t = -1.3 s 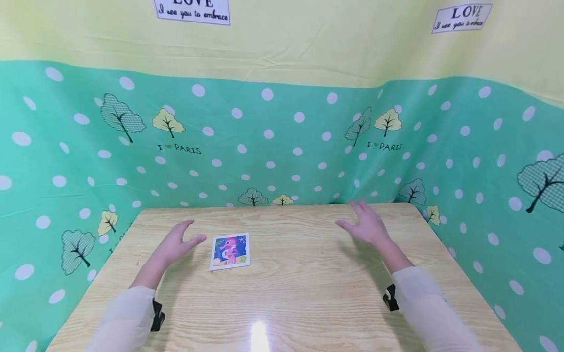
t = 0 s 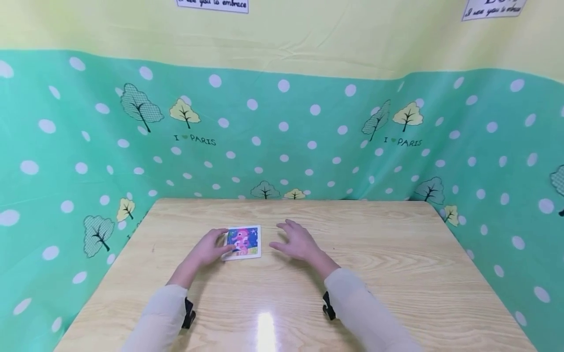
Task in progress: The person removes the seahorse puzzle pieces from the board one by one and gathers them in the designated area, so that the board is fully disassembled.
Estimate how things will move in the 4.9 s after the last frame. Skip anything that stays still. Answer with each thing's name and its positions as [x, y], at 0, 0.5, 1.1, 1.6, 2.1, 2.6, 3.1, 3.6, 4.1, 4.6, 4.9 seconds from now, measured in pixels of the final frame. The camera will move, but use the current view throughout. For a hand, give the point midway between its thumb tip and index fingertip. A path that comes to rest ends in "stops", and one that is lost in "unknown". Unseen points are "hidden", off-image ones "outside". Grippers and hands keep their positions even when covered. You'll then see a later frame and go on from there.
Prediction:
white seahorse puzzle board: [242, 242] [243, 242] [244, 242] [253, 242] [274, 240] [291, 241] [299, 242] [308, 247] [315, 248] stops
left hand: [225, 239] [228, 244] [229, 248] [238, 248] [261, 247] [279, 248] [286, 249] [296, 253] [303, 255] [305, 252] [310, 254]
right hand: [270, 235] [252, 242] [248, 249] [257, 249] [280, 248] [299, 249] [309, 251] [319, 256] [326, 258] stops

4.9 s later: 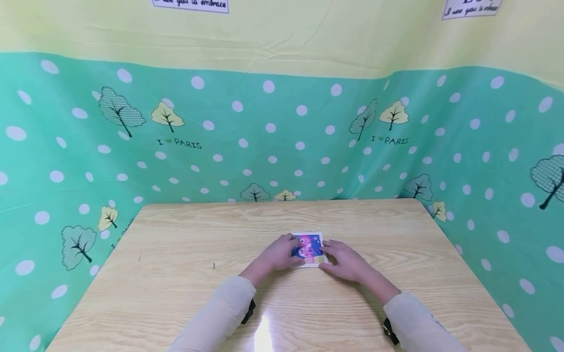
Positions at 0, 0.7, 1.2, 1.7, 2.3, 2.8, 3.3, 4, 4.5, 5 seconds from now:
right hand: [317, 259] [317, 247] [314, 242] [314, 243] [313, 242] [314, 242] [315, 241] [315, 237] stops

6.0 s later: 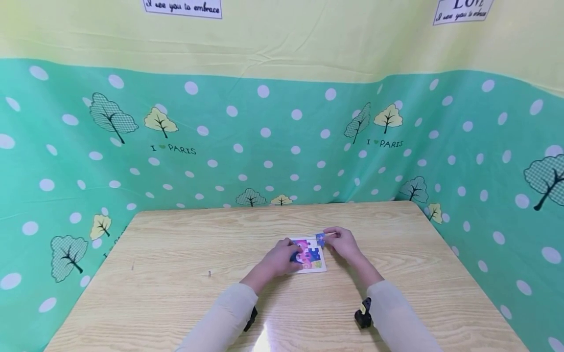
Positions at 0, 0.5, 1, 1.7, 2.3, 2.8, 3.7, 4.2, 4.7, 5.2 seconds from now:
blue corner puzzle piece: [320, 239] [329, 237] [341, 235] [350, 235] [354, 235] [359, 235] [365, 237] [368, 238] stops
right hand: [322, 237] [332, 234] [344, 232] [353, 232] [358, 232] [363, 232] [370, 234] [372, 235] stops

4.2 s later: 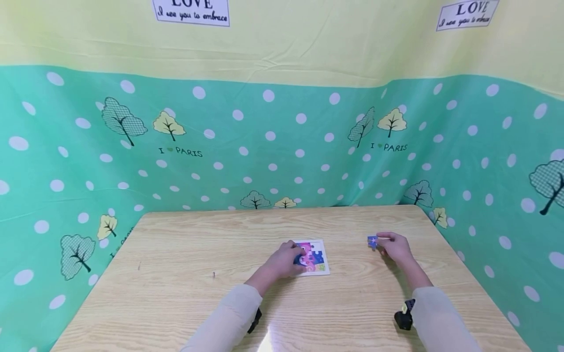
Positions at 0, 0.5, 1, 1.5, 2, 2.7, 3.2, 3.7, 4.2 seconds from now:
right hand: [377, 239] [377, 241] [377, 241] [374, 243] [374, 243] [374, 240] [370, 239] [357, 237] [345, 239]

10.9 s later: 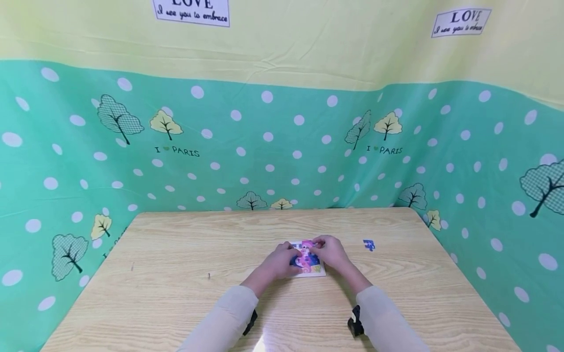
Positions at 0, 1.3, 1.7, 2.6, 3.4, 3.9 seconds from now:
pink seahorse head puzzle piece: [308, 244] [324, 242] [330, 242] [339, 243] [345, 243] [351, 243]
right hand: [308, 248] [326, 246] [333, 246] [342, 246] [348, 246] [354, 247]

